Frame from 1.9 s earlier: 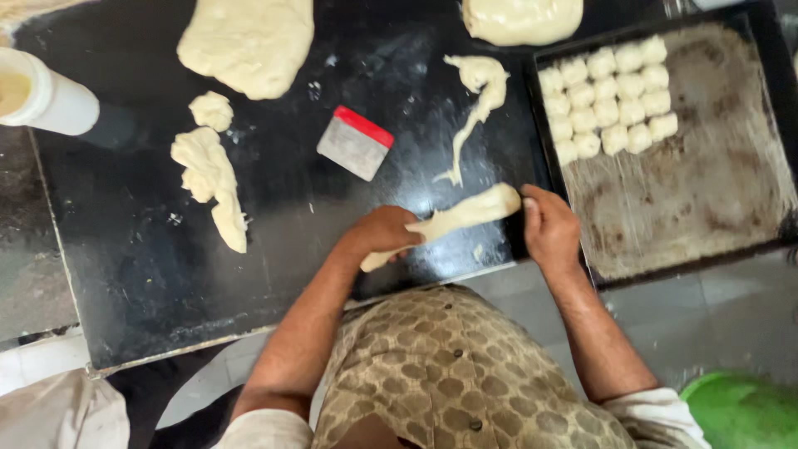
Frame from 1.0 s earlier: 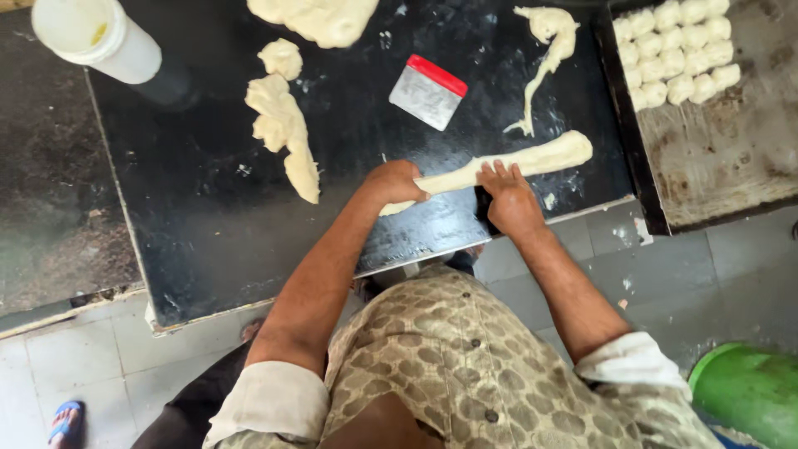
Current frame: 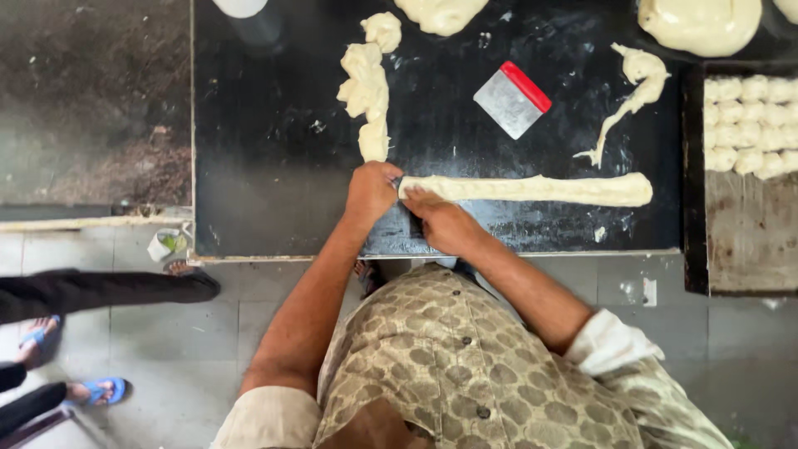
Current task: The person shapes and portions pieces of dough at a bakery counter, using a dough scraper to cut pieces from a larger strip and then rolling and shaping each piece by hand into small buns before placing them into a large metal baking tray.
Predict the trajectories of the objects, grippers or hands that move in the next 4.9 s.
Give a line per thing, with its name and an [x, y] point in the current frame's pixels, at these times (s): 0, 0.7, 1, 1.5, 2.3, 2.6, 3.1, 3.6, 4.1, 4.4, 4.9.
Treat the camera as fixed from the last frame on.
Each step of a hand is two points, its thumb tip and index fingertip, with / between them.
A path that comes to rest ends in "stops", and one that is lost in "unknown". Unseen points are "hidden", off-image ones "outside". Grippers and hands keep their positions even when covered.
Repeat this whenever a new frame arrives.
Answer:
metal dough scraper with red handle: [512, 100] [458, 109] [461, 143] [486, 159] [564, 183] [593, 184] [628, 182] [616, 160] [559, 131] [496, 86] [496, 86]
long dough strip: [526, 190] [501, 178] [516, 171] [525, 170] hidden hidden hidden hidden hidden hidden hidden
small dough piece: hidden hidden hidden [423, 138] [423, 138] [423, 138] [410, 162] [467, 126] [512, 108] [515, 122] [511, 135]
left hand: [391, 185]/[399, 175] [387, 164]/[380, 154] [387, 167]/[381, 158] [391, 163]/[386, 155] [403, 157]/[398, 150] [405, 155]/[399, 149] [372, 164]/[354, 151] [413, 164]/[399, 152] [458, 161]/[455, 148] [463, 163]/[459, 151] [478, 153]/[471, 139]
right hand: [430, 228]/[404, 207] [465, 119]/[473, 103] [463, 142]/[469, 128] [487, 158]/[498, 131] [566, 178]/[580, 155] [593, 177]/[606, 158] [638, 176]/[655, 157] [623, 144]/[643, 128] [573, 114]/[585, 100] [558, 107]/[569, 104] [513, 161]/[509, 158]

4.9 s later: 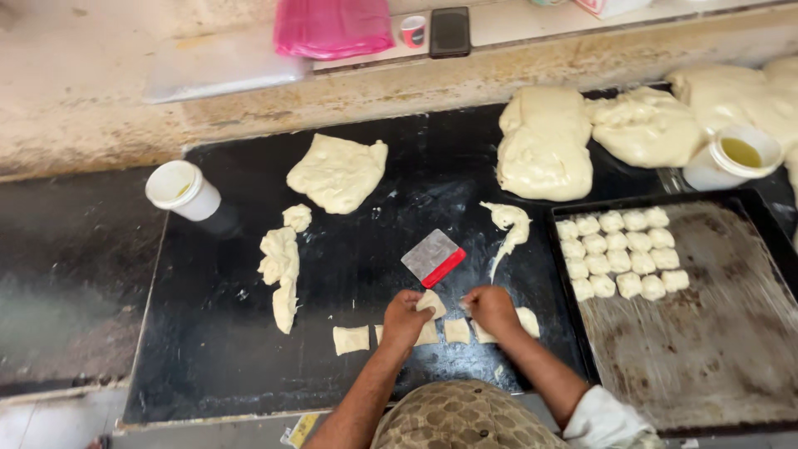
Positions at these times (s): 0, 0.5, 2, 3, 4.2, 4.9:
small dough piece: [430, 303] [436, 327] [444, 292] [490, 274] [581, 291] [581, 291]
left hand: [435, 308]/[427, 297] [441, 327]/[444, 313] [444, 310]/[443, 288] [412, 283]/[418, 274] outside [690, 404]/[702, 399]
right hand: [468, 307]/[464, 305] [452, 321]/[453, 306] [469, 271]/[473, 275] [486, 292]/[498, 271] [757, 100]/[769, 116] [736, 109]/[747, 130]

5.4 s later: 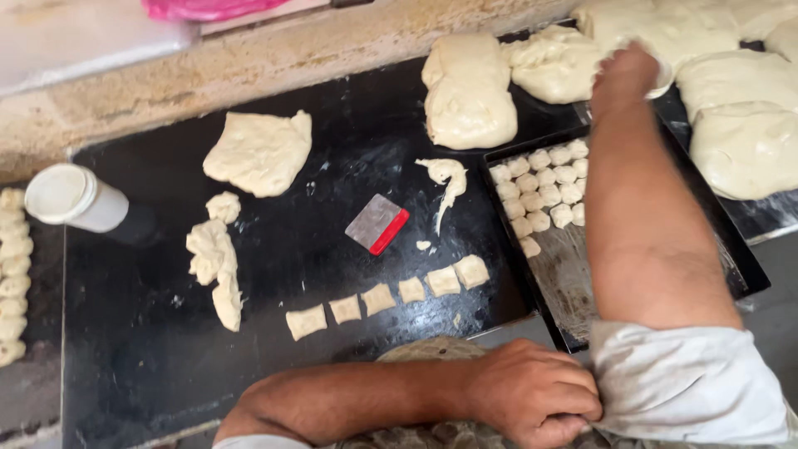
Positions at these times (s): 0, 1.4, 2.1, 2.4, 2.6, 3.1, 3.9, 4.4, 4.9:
thin ragged dough scrap: [449, 180] [432, 160] [440, 162] stops
small dough piece: [305, 322] [338, 285] [380, 251] [391, 251] [376, 251] [387, 244] [383, 252] [391, 242] [439, 239]
left hand: [584, 435]/[601, 422] [339, 290]/[332, 270] [383, 251]/[380, 242] [396, 263]/[379, 236] [382, 253]/[384, 235] [390, 249]/[376, 221] [392, 268]/[384, 234] [390, 247]/[395, 233] [381, 256]/[389, 245]
right hand: [589, 53]/[593, 56] [428, 192]/[423, 187] [396, 239]/[399, 236] [397, 247]/[398, 237] [388, 258]/[387, 246] [407, 245]/[404, 232] [404, 231]/[405, 236] [395, 266]/[390, 243] [437, 254]/[440, 233]

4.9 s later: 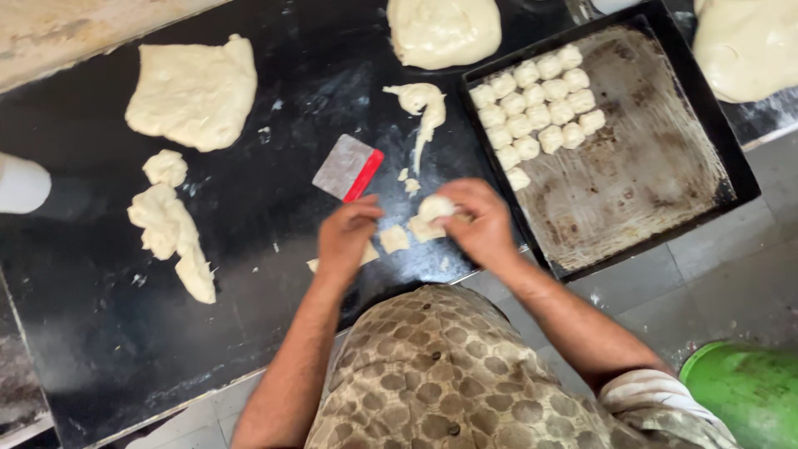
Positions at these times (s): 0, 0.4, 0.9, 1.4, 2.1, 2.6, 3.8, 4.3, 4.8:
thin ragged dough scrap: [426, 110] [426, 110] [426, 110] [413, 86] [428, 94] stops
small dough piece: [435, 208] [559, 169] [531, 159] stops
small dough piece: [314, 266] [333, 265] [338, 232] [326, 229] [357, 214] [363, 210] [398, 211] [610, 137] [541, 154]
small dough piece: [368, 253] [368, 253] [368, 253] [368, 253] hidden hidden hidden [357, 246] [365, 231]
left hand: [371, 226]/[378, 213] [332, 266]/[312, 252] [342, 236]/[333, 225] [336, 236]/[331, 222] [365, 215]/[356, 203] [385, 208]/[384, 195] [390, 223]/[406, 216] [356, 245]/[335, 233] [361, 234]/[353, 223]
right hand: [433, 224]/[436, 201] [575, 161]/[576, 159] [419, 179]/[411, 167] [431, 121]/[422, 112] [392, 212]/[383, 196] [384, 221]/[378, 207] [407, 219]/[404, 199] [618, 140]/[630, 140] [474, 193]/[473, 180]

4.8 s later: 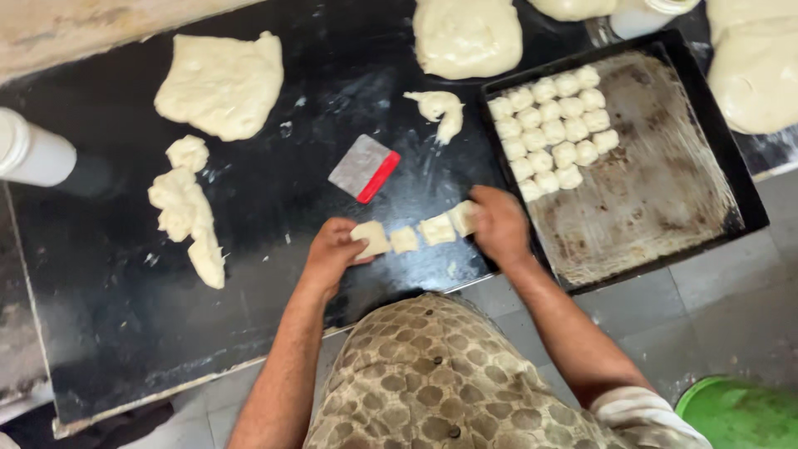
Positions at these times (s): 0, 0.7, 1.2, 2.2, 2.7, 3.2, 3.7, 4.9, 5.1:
thin ragged dough scrap: [443, 111] [435, 116] [421, 115] [427, 129] [427, 129] [427, 129] [427, 129] [419, 115] [429, 113]
small dough piece: [369, 238] [359, 252] [363, 225] [352, 220] [370, 215] [399, 222] [573, 173] stops
small dough piece: [404, 239] [404, 239] [404, 239] [404, 239] [404, 239] [404, 239] [404, 239] [356, 227] [359, 227]
left hand: [365, 241]/[358, 230] [359, 255]/[356, 241] [363, 231]/[360, 214] [365, 221]/[367, 211] [374, 223]/[368, 195] [392, 222]/[396, 205] [378, 233]/[380, 223] [357, 231]/[350, 219] [361, 231]/[352, 220]
right hand: [480, 209]/[480, 197] [447, 128]/[447, 124] [423, 151]/[423, 154] [363, 238]/[365, 222] [393, 216]/[389, 208] [400, 239]/[397, 225] [570, 178]/[587, 163] [419, 154]/[424, 150] [433, 150]/[432, 149]

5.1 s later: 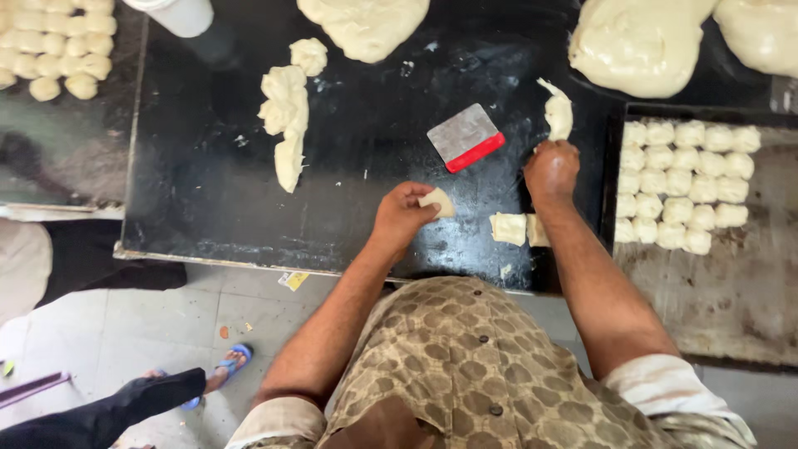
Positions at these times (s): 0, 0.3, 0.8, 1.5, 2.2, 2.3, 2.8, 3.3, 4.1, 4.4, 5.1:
thin ragged dough scrap: [559, 115] [549, 129] stops
small dough piece: [436, 203] [441, 201] [457, 219] [460, 205] [457, 209] [460, 213] [464, 209] [519, 238] [789, 135] stops
small dough piece: [507, 228] [507, 228] [507, 228] [507, 228] [507, 228] [507, 228] [507, 228] [507, 228] [507, 228] [507, 228] [482, 247]
left hand: [437, 208]/[432, 193] [444, 206]/[443, 189] [458, 222]/[457, 192] [467, 217]/[463, 176] [456, 224]/[463, 189] [451, 225]/[461, 183] [457, 206]/[470, 198] [461, 218]/[470, 209] [458, 211]/[461, 205] [468, 204]/[472, 199] [474, 251]/[484, 231]
right hand: [539, 154]/[538, 153] [500, 192]/[498, 183] [460, 213]/[463, 206] [475, 210]/[471, 197] [517, 193]/[524, 190] [488, 201]/[489, 196] [460, 244]/[466, 218] [504, 245]/[519, 223] outside [674, 170]/[672, 172] [499, 238]/[499, 229]

